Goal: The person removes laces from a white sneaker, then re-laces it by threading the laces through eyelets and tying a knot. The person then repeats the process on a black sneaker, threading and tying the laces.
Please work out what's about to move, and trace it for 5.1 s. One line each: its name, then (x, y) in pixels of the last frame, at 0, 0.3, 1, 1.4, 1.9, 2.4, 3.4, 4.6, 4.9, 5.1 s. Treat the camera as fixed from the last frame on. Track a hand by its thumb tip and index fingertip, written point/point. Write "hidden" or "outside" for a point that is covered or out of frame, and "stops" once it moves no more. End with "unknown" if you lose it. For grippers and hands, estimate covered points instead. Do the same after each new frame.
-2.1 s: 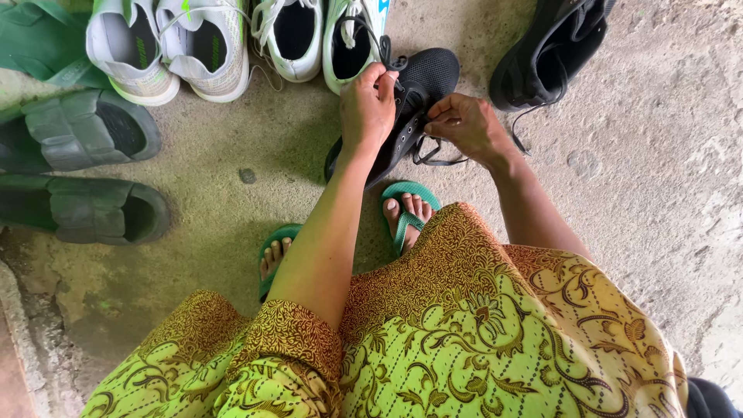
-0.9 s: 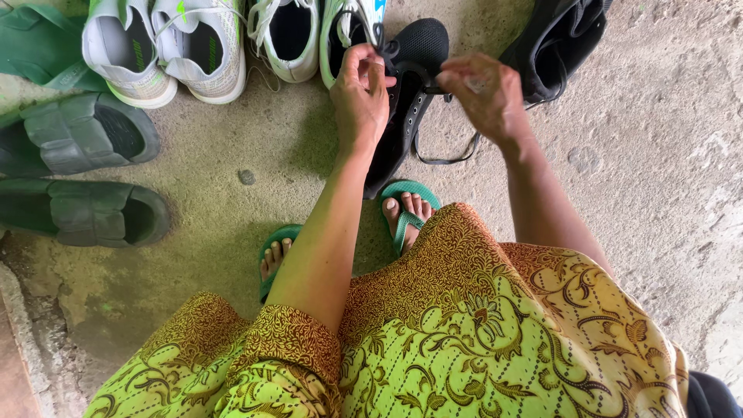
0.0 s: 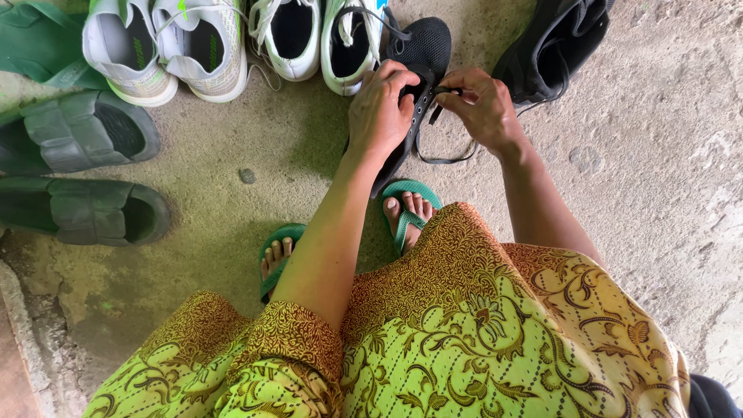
left hand: (407, 96)/(411, 84) (422, 94)/(417, 93) (410, 91)/(416, 86) (411, 97)/(412, 85) (411, 82)/(411, 81) (410, 77)/(407, 76) (414, 112)/(390, 67) (401, 102)/(391, 67) (401, 99)/(394, 69) (401, 99)/(396, 70)
right hand: (439, 95)/(441, 89) (444, 100)/(439, 91) (444, 97)/(445, 92) (434, 99)/(442, 90) (442, 99)/(445, 93) (435, 88)/(442, 69) (384, 50)/(387, 50) (448, 89)/(449, 87) (456, 89)/(455, 86) (461, 86)/(457, 81)

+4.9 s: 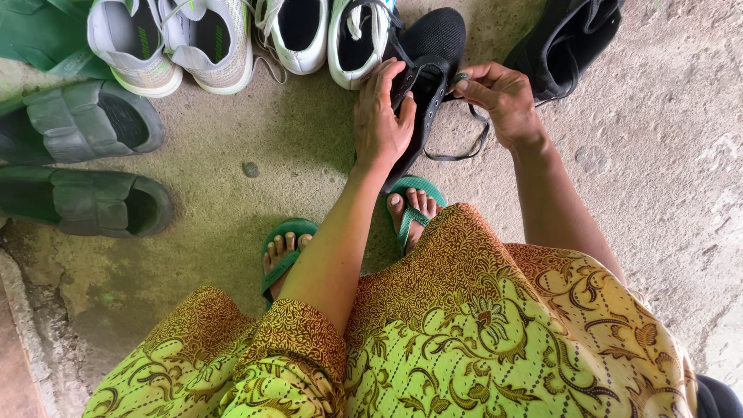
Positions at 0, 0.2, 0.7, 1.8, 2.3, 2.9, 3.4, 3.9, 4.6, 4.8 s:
black shoelace: (456, 93) (458, 93) (456, 94) (454, 92) (453, 90) (457, 85) (457, 81) (455, 74) (434, 78) (427, 76)
left hand: (407, 94)/(400, 63) (407, 93)/(402, 64) (406, 94)/(403, 64) (411, 86)/(410, 58) (412, 87)/(412, 61) (411, 87)/(412, 60) (413, 86)/(407, 58) (406, 81)/(403, 64) (398, 77)/(398, 62) (397, 75)/(398, 61)
right hand: (463, 84)/(462, 81) (468, 81)/(464, 77) (467, 81)/(461, 77) (468, 76)/(460, 75) (465, 83)/(457, 76) (450, 87)/(453, 77) (454, 76)/(455, 71) (448, 66)/(451, 65) (433, 85)/(437, 81) (428, 77)/(424, 71)

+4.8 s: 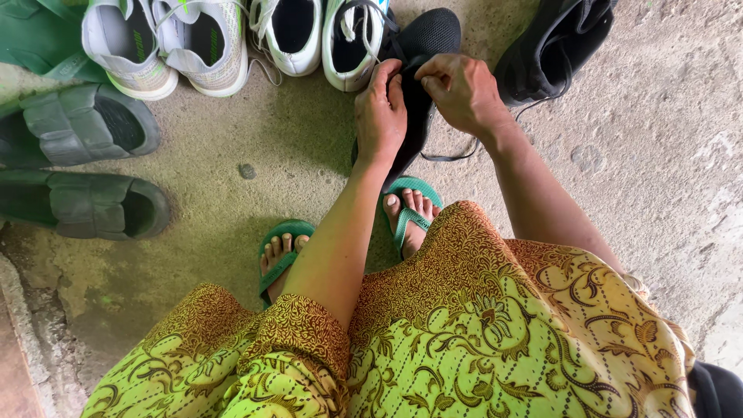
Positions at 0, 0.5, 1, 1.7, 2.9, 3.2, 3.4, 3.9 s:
black shoelace: (425, 77) (427, 76) (448, 79) (429, 70) (456, 61) (435, 65) (434, 71) (434, 72)
right hand: (426, 78)/(422, 72) (424, 91)/(426, 94) (455, 74)/(460, 96) (433, 68)/(437, 63) outside/(535, 14) (432, 77)/(437, 61) (440, 65)/(444, 68) (435, 76)/(439, 67)

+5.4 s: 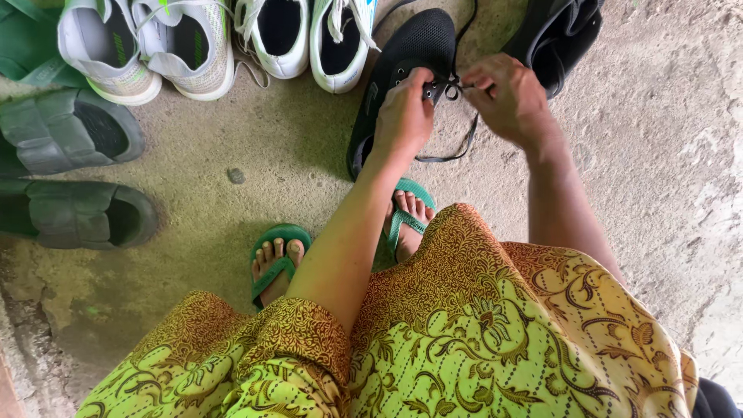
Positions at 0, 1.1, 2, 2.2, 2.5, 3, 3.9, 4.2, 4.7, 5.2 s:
black shoelace: (457, 87) (454, 119) (455, 96) (455, 92) (446, 92) (441, 93) (438, 56) (451, 56) (471, 56) (485, 26)
left hand: (427, 100)/(428, 78) (413, 90)/(406, 61) (415, 70)/(417, 56) (400, 50)/(416, 31) (416, 61)/(421, 60) (417, 61)/(422, 57) (407, 25)/(409, 12) (455, 64)/(459, 32) (470, 57)/(466, 56) (370, 32)/(369, 42)
right hand: (467, 85)/(470, 80) (455, 69)/(451, 46) (472, 23)/(466, 38) (466, 41)/(455, 41) (441, 87)/(445, 78) (458, 51)/(461, 23) (454, 50)/(453, 48) (465, 35)/(465, 61) (502, 31)/(503, 77) outside/(648, 60)

